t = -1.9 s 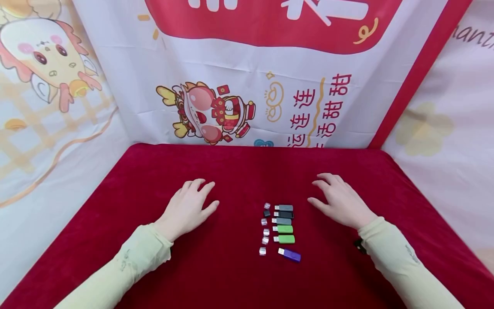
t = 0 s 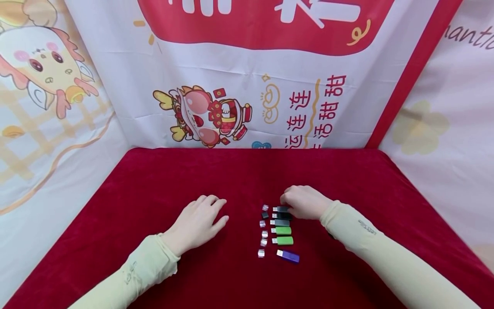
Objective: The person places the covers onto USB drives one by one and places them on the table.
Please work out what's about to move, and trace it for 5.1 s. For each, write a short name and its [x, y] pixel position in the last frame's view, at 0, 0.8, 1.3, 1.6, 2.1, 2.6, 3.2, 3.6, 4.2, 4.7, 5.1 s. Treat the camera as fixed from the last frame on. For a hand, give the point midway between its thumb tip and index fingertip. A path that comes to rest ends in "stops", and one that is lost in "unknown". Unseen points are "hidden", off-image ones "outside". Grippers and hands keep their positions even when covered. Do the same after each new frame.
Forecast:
gray USB drive: [282, 209] [281, 209] [280, 210] [281, 204] [284, 200] stops
left hand: [222, 209] [223, 213] [226, 210] [230, 208] [241, 206] [252, 205] [257, 206] [258, 207] [262, 210] stops

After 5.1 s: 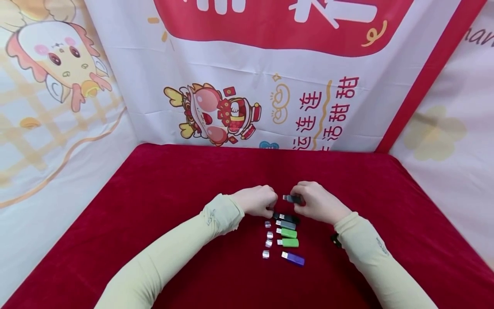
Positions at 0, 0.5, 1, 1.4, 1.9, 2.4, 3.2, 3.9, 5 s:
gray USB drive: [292, 198] [292, 199] [290, 199] [290, 200] [289, 200] [287, 201] [282, 201] [280, 202] [279, 205]
clear USB cap: [269, 205] [268, 204] [265, 203] [260, 201] [259, 199] [265, 200] [264, 199] [268, 200] [270, 204]
right hand: [288, 203] [287, 204] [287, 205] [286, 204] [284, 204] [282, 205] [277, 206] [275, 208] [275, 210]

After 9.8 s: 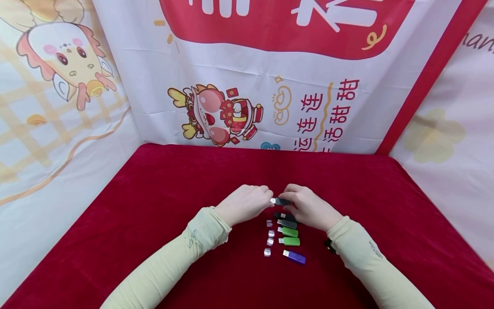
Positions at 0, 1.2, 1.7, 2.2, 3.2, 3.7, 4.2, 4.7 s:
clear USB cap: [273, 201] [275, 200] [274, 200] [275, 201] [275, 202] [278, 201] [284, 200] [283, 204]
right hand: [277, 205] [277, 205] [277, 205] [277, 206] [276, 209] [281, 207] [287, 204] [286, 206]

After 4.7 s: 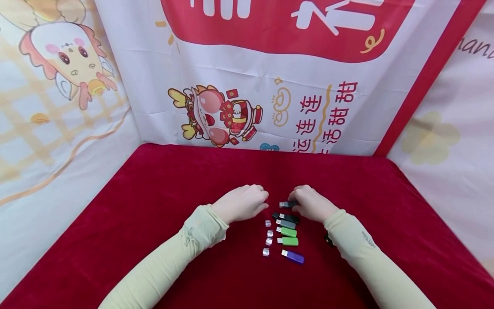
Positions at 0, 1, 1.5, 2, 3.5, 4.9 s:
black USB drive: [289, 218] [289, 218] [289, 218] [289, 218] [294, 205] [294, 204]
left hand: [261, 205] [257, 206] [253, 209] [252, 210] [258, 211] [270, 215]
right hand: [285, 207] [294, 212] [291, 220] [289, 220] [289, 211] [290, 208]

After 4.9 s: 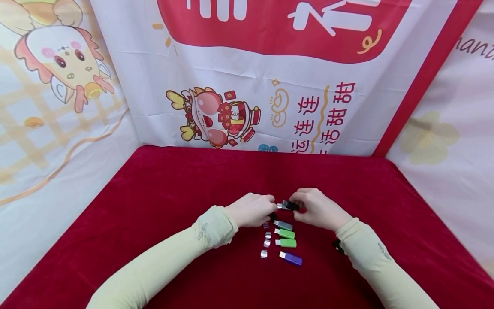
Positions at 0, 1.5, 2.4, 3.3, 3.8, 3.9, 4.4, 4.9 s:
black USB cap: [272, 217] [268, 210] [269, 203] [273, 207] stops
left hand: [268, 217] [265, 213] [266, 206] [269, 211] stops
right hand: [287, 210] [287, 210] [285, 213] [281, 214] stops

